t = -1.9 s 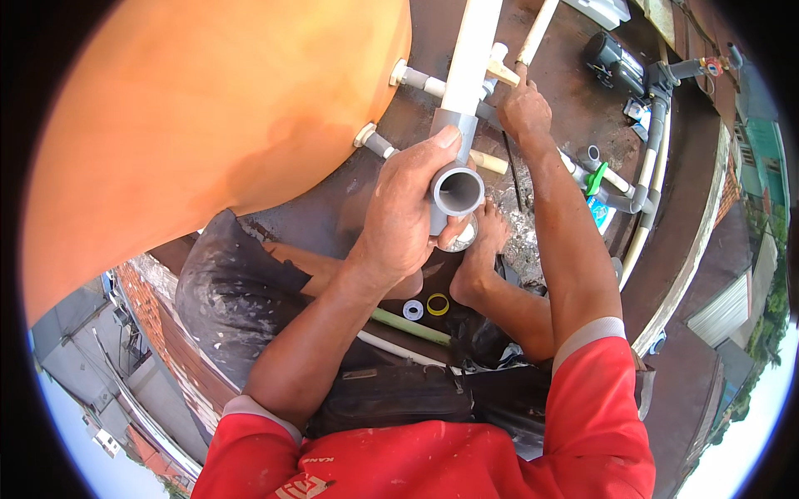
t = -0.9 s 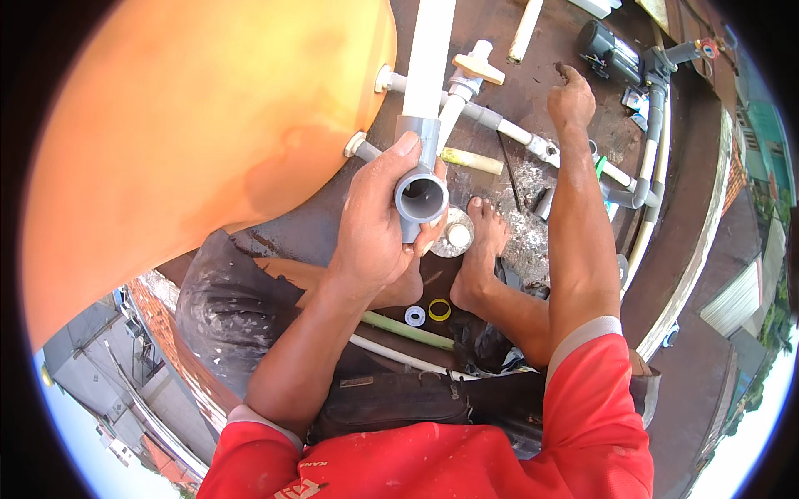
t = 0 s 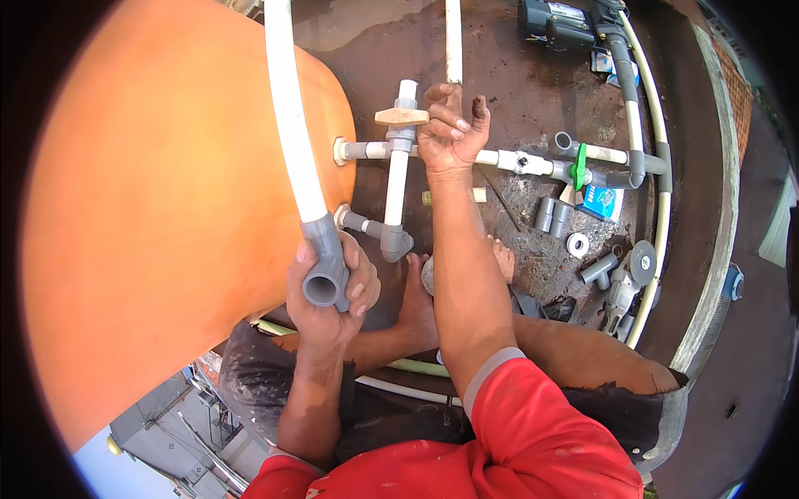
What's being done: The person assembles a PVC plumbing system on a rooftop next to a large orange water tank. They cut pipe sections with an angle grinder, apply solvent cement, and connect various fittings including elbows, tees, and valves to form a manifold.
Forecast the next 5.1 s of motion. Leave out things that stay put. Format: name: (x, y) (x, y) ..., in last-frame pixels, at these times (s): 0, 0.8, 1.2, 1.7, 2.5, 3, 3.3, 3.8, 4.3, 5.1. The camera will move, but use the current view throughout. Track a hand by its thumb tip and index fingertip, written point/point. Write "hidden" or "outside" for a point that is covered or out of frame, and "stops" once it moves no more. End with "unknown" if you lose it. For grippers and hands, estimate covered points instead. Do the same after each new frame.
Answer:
gray PVC tee fitting: (326, 266) (326, 268) (321, 263) (317, 265) (318, 267) (315, 266) (315, 265) (319, 263) (310, 269) (318, 265)
long white PVC pipe: (286, 87) (281, 79) (273, 80) (266, 79) (260, 56) (253, 61) (250, 65) (259, 70) (243, 83) (249, 72)
cream pipe with dirty end: (453, 31) (462, 33) (462, 33) (460, 30) (459, 12) (455, 16) (456, 13) (456, 13) (457, 16) (451, 12)
left hand: (294, 240)/(352, 260) (292, 240)/(353, 262) (287, 238)/(347, 257) (282, 237)/(343, 258) (288, 238)/(346, 259) (283, 237)/(342, 256) (282, 237)/(341, 256) (285, 237)/(345, 256) (275, 243)/(336, 258) (282, 239)/(344, 256)
right hand: (481, 99)/(461, 85) (529, 76)/(522, 70) (472, 110)/(481, 98) (464, 117)/(465, 90) (445, 108)/(460, 94) (444, 114)/(454, 98) (463, 115)/(464, 112) (472, 119)/(479, 98) (467, 119)/(463, 101) (444, 123)/(451, 103)

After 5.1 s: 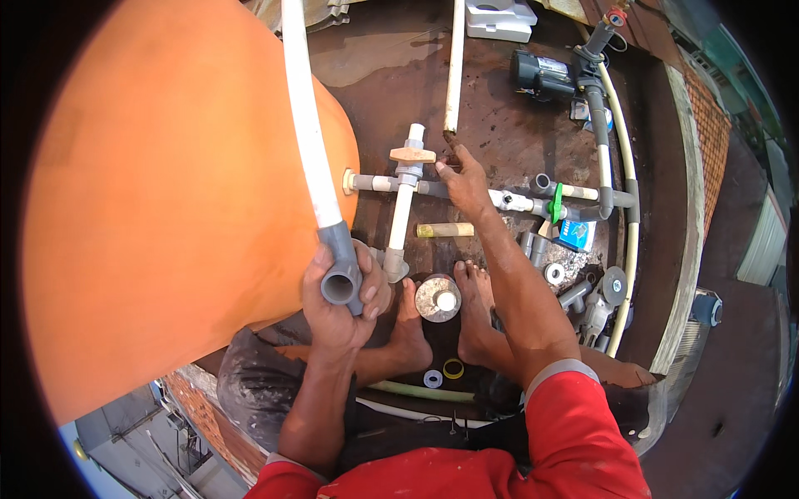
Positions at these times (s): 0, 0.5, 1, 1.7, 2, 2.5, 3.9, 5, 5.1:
gray PVC tee fitting: (341, 271) (336, 271) (341, 272) (345, 277) (346, 272) (338, 271) (313, 282) (347, 315) (349, 326)
long white PVC pipe: (302, 94) (295, 97) (306, 96) (312, 103) (310, 92) (296, 85) (254, 61) outside outside
cream pipe with dirty end: (456, 62) (460, 65) (459, 65) (457, 71) (450, 61) (449, 56) (508, 119) stops
left hand: (311, 245)/(364, 265) (307, 243)/(361, 262) (312, 246)/(365, 266) (318, 249)/(369, 271) (316, 246)/(369, 266) (311, 248)/(359, 266) (283, 253)/(342, 277) (319, 283)/(377, 311) (312, 295)/(374, 321)
right hand: (440, 162)/(447, 145) (477, 156)/(481, 140) (452, 165)/(458, 141) (430, 166)/(443, 145) (428, 168)/(438, 147) (444, 80)/(475, 89) (756, 238)/(740, 221) (642, 407)/(634, 409) (641, 412)/(631, 408)

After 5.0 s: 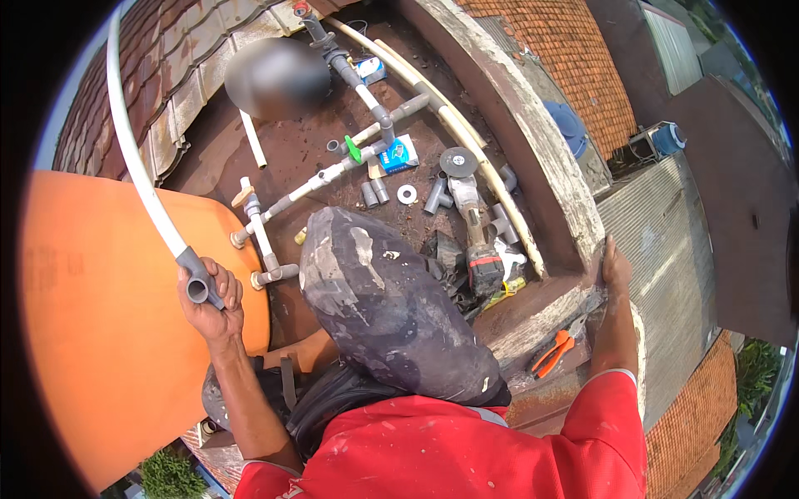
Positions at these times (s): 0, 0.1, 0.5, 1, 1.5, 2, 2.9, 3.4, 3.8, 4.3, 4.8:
gray PVC tee fitting: (198, 278) (198, 280) (194, 300) (214, 283) (214, 286) (217, 291) (201, 287) (213, 272) (223, 258) (227, 263) (231, 271)
long white PVC pipe: (130, 150) (130, 162) (134, 206) (160, 204) (165, 208) (174, 216) (155, 213) (161, 146) (170, 161) (154, 172) (157, 175)
left hand: (180, 268)/(210, 270) (175, 271)/(207, 273) (172, 288)/(206, 289) (191, 271)/(224, 273) (192, 276)/(224, 276) (200, 283)/(229, 284) (184, 277)/(212, 278) (194, 258)/(226, 262) (200, 245)/(233, 249) (202, 254)/(235, 254) (217, 262)/(229, 249)
right hand: (610, 237)/(613, 246) (613, 240)/(607, 247) (613, 254)/(612, 262) (604, 267)/(617, 272) (305, 206)/(300, 194) (287, 201)/(282, 184) (611, 243)/(639, 248) (567, 195)/(601, 185) (562, 192)/(573, 178) (493, 179)/(492, 171) (424, 112)/(421, 102)

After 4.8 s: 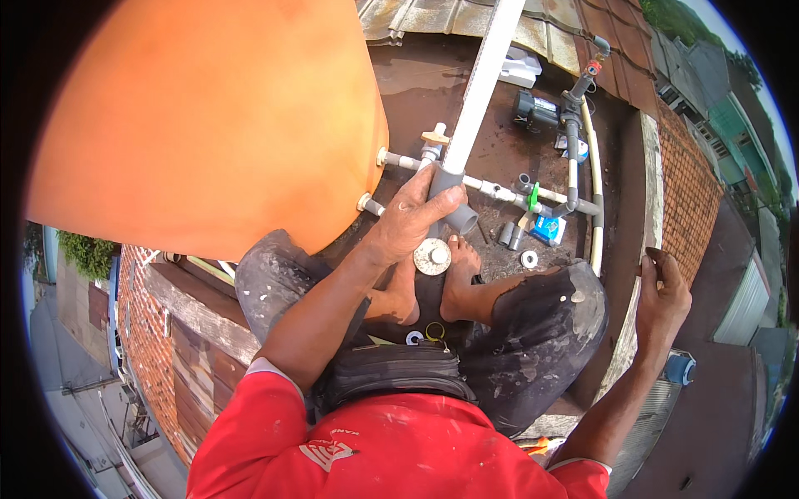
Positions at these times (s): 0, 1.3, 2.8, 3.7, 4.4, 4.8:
gray PVC tee fitting: (449, 203) (355, 238) (464, 234) (466, 234) stops
long white PVC pipe: (487, 69) (487, 141) (555, 209) stops
cordless angle grinder: hidden (585, 328) (530, 282) stops
left hand: (457, 187)/(461, 185) (370, 237)/(363, 237) (457, 245)/(444, 242) (464, 246)/(450, 242) stops
right hand: (650, 261)/(652, 253) (562, 340)/(572, 329) (518, 307)/(532, 288) (517, 304)/(532, 288) (519, 303)/(537, 290) (519, 303)/(537, 293)

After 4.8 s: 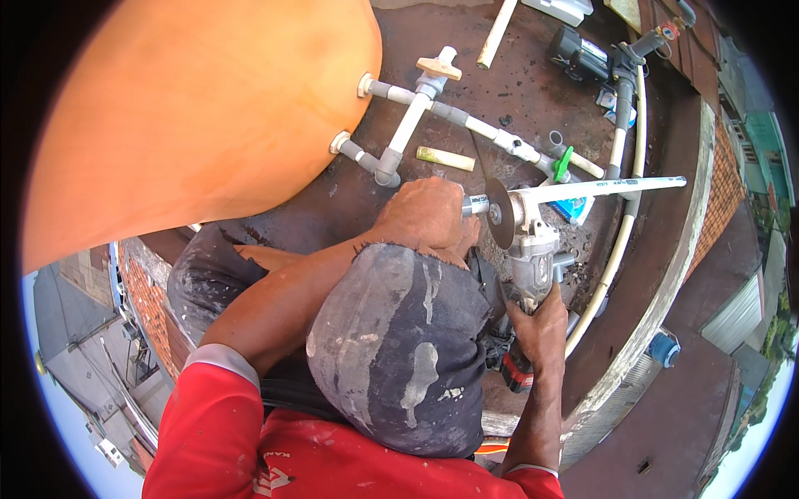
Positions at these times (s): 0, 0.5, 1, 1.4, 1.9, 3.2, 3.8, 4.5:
gray PVC tee fitting: (466, 206) (466, 206) (465, 213) (466, 213) (446, 205) (404, 188) (398, 188) (376, 211)
long white PVC pipe: (589, 188) (583, 186) (584, 184) (583, 183) (601, 220) stops
cordless angle grinder: (532, 274) (535, 281) (543, 291) (548, 290) (598, 348) (571, 336) (567, 332) (565, 279)
left hand: (458, 222)/(442, 215) (458, 223)/(441, 214) (454, 229)/(447, 219) (457, 229)/(453, 217) (454, 218)/(447, 206) (421, 162)/(422, 167) (410, 165)/(412, 169) (392, 192)/(396, 195)
right hand: (514, 302)/(540, 291) (512, 307)/(539, 297) (513, 311)/(537, 304) (514, 313)/(539, 307) (512, 355)/(525, 333) (521, 324)/(518, 320) (518, 323)/(517, 327) (526, 320)/(535, 327)

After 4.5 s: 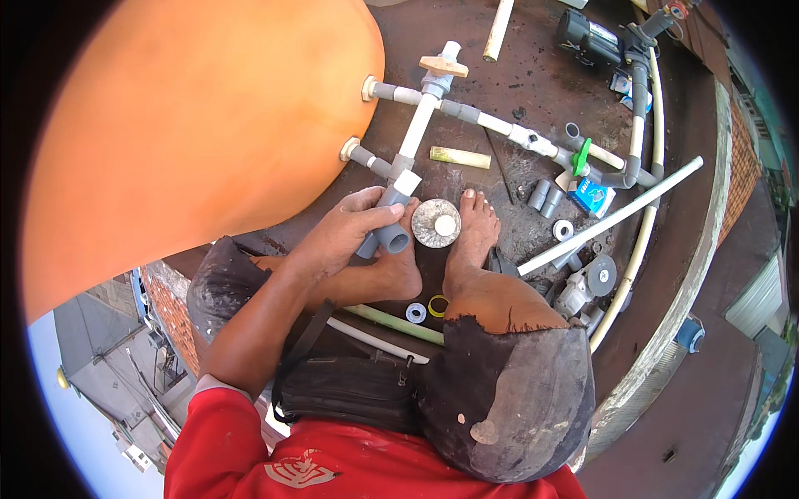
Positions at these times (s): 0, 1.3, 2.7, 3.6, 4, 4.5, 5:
gray PVC tee fitting: (387, 223) (409, 234) (423, 215) (409, 209) (412, 196) (426, 194) (427, 184)
white glue cap with applicator: (444, 226) (480, 225) (508, 173) (456, 235) (466, 224) (528, 192) (522, 175)
left hand: (400, 203)/(405, 204) (413, 233)/(404, 219) (420, 192)/(436, 208) (423, 234)/(417, 204) (419, 203)/(415, 205) (429, 185)/(429, 197) (435, 191)/(427, 197)
right hand: (550, 316)/(559, 321) (479, 238)/(482, 216) (506, 190)/(513, 166) (461, 248)/(451, 231) (467, 236)/(462, 214) (520, 205)/(527, 181) (517, 188)/(523, 166)

